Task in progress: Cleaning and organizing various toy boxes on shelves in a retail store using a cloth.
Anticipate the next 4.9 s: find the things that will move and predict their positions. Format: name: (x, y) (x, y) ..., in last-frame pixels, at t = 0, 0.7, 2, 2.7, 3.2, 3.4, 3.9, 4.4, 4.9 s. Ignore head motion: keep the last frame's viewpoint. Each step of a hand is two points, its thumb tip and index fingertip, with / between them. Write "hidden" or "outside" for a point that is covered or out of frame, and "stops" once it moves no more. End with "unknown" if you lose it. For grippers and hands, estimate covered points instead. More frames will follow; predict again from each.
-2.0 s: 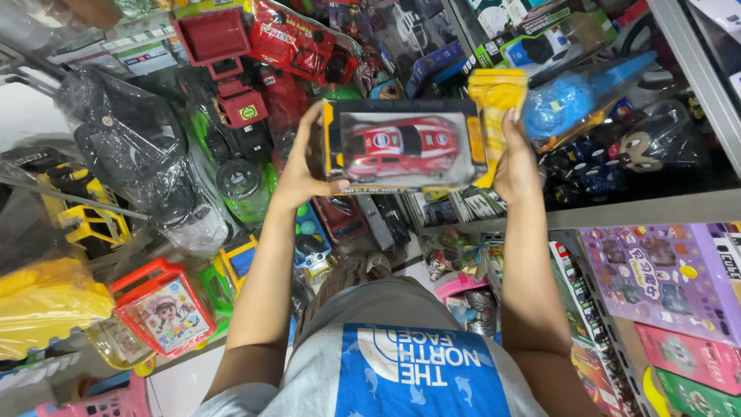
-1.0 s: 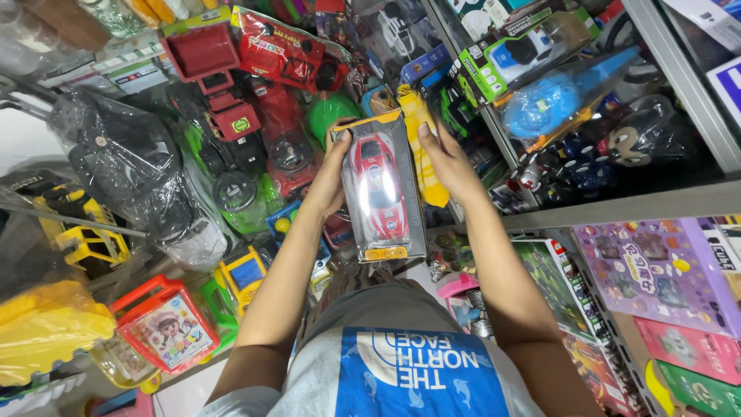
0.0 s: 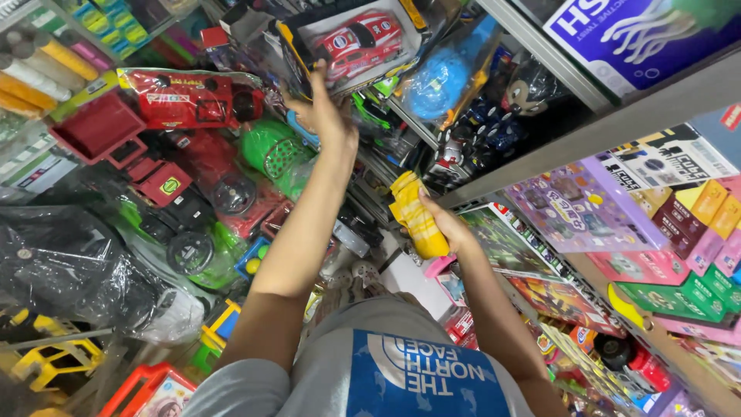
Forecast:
boxed red toy car: (353, 42) (419, 46) (537, 116) hidden hidden hidden hidden hidden hidden
yellow checked cloth: (418, 215) (444, 237) outside outside outside outside outside outside outside
flat purple cartoon box: (579, 208) (579, 208) (712, 374) outside outside outside outside outside outside
left hand: (319, 71)/(285, 78) (415, 108)/(372, 87) (585, 343)/(597, 333) outside outside outside outside outside outside
right hand: (422, 194)/(405, 207) (446, 213)/(440, 222) outside outside outside outside outside outside outside

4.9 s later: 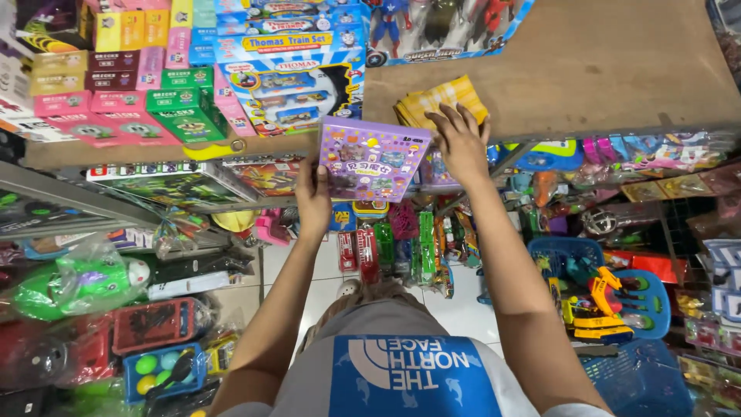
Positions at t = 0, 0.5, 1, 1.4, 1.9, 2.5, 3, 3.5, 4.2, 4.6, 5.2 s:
yellow checked cloth: (440, 104) (446, 114) (446, 114) (446, 114) (472, 117) (449, 113) (416, 105) (424, 100) stops
flat purple cartoon box: (370, 161) (403, 160) (515, 166) (581, 129) (602, 93) (517, 113) (486, 116) (509, 105) (539, 90) stops
blue Super Hero figure box: (446, 25) (446, 25) (446, 25) (446, 25) (446, 25) (446, 25) (446, 25) (446, 25) outside outside outside
left hand: (323, 169)/(323, 154) (352, 172)/(352, 157) (374, 175)/(377, 151) (388, 168)/(395, 155) (474, 157)/(489, 130) (439, 137)/(457, 123) (433, 127)/(440, 111) (491, 104)/(485, 83) (516, 80)/(510, 69) (531, 73)/(528, 71) (531, 76)/(520, 73)
right hand: (439, 135)/(428, 115) (454, 186)/(454, 167) (527, 209)/(542, 197) (580, 181)/(596, 175) (620, 138)/(634, 129) (565, 123)/(564, 117) (533, 121)/(532, 117) (529, 39)/(552, 14) (590, 10)/outside outside outside

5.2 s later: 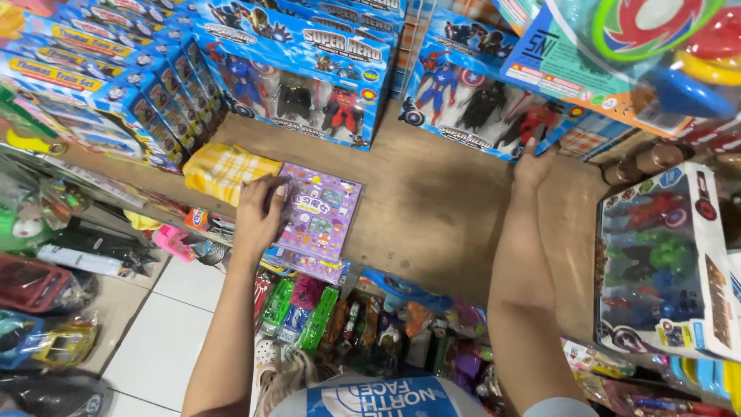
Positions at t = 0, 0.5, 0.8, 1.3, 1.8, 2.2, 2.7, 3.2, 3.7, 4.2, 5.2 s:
blue Super Hero figure box: (486, 95) (485, 88) (479, 85) (475, 38) stops
blue Super Hero figure box: (295, 81) (295, 81) (295, 81) (277, 83) (356, 100) (476, 104) (484, 90) (473, 94) (464, 67) stops
blue Super Hero figure box: (318, 16) (318, 16) (318, 16) (318, 16) (318, 16) (318, 16) (318, 16) (318, 16) (309, 63) (384, 109) (473, 121)
left hand: (283, 189)/(285, 182) (281, 190)/(279, 184) (280, 191)/(278, 181) (244, 112)/(203, 85) (298, 116)/(274, 83) (421, 135)/(400, 76) (431, 121)/(410, 71) (404, 118)/(402, 80) (253, 78)/(233, 54) (286, 81)/(274, 55) (406, 149)/(397, 94)
right hand: (533, 135)/(549, 137) (529, 126)/(559, 125) (523, 119)/(564, 130) (338, 122)/(374, 105) (427, 143)/(442, 134) (520, 140)/(569, 141) (506, 150)/(543, 127) (505, 156)/(536, 133) (353, 103)/(384, 85) (441, 142)/(460, 131) (477, 161)/(524, 154)

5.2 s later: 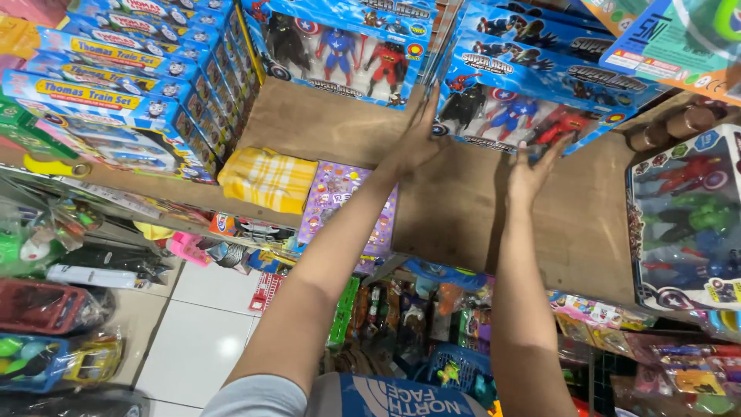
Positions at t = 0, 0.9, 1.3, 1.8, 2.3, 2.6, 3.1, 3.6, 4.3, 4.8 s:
blue Super Hero figure box: (527, 104) (535, 88) stops
blue Super Hero figure box: (338, 44) (320, 54) (349, 84) (506, 128) (523, 128) (544, 93) stops
blue Super Hero figure box: hidden hidden (347, 34) (347, 34) (347, 34) (347, 34) (346, 37) (346, 65) (531, 142) (545, 143)
left hand: (451, 138)/(439, 82) (268, 111)/(243, 74) (304, 97)/(276, 67) (435, 123)/(423, 85) (445, 127)/(440, 91) (383, 118)/(380, 84) (284, 166)/(283, 141) (292, 162)/(289, 140) (451, 156)/(431, 109) (473, 191)/(463, 138)
right hand: (518, 143)/(569, 132) (381, 78)/(420, 66) (418, 108)/(436, 92) (582, 145)/(599, 141) (530, 156)/(574, 152) (403, 124)/(411, 109) (389, 76)/(430, 62) (384, 103)/(412, 96) (602, 177)/(612, 164) (604, 172)/(638, 163)

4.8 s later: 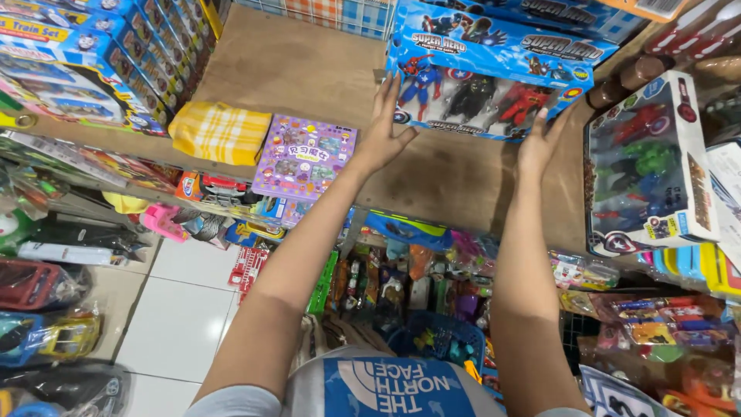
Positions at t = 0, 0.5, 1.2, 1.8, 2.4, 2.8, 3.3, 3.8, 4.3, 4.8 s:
blue Super Hero figure box: (486, 83) (476, 87) (451, 83) stops
left hand: (414, 132)/(398, 75) (396, 151)/(380, 94) (123, 170)/(122, 145) (113, 178)/(118, 157) outside outside outside outside outside outside
right hand: (544, 111)/(575, 100) (501, 135)/(532, 120) (231, 180)/(232, 166) (226, 182)/(227, 166) (73, 61)/(81, 37) outside outside (55, 9)/outside (70, 18)/outside outside

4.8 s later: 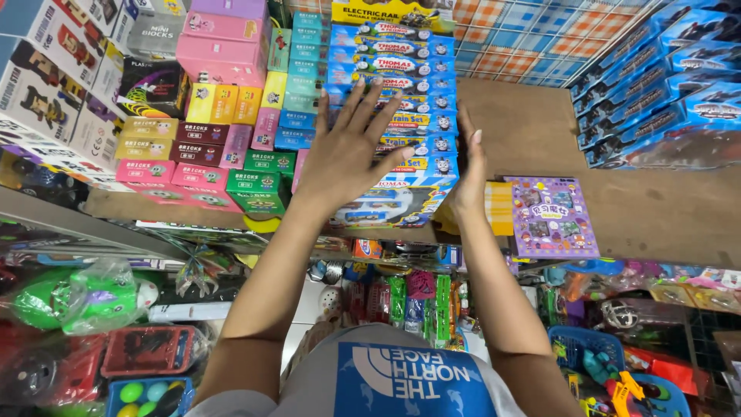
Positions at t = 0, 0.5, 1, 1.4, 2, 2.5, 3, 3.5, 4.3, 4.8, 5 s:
dinosaur box with green toy: hidden outside outside (537, 40) (544, 33) (556, 30) (527, 37) (512, 35) (518, 37) (506, 46) (502, 46)
left hand: (411, 154)/(395, 97) (413, 131)/(394, 83) (413, 135)/(394, 85) (405, 134)/(392, 83) (408, 137)/(395, 84) (410, 136)/(394, 83) (407, 136)/(390, 84) (408, 138)/(390, 85) (408, 140)/(392, 89) stops
right hand: (479, 133)/(456, 105) (472, 19)/(471, 3) (492, 6)/outside (604, 31)/(611, 29) (507, 57)/(531, 16) (483, 24)/outside (519, 31)/(546, 19) (522, 14)/(523, 6) (512, 34)/(531, 29) (533, 35)/(550, 17) (531, 40)/(549, 18)

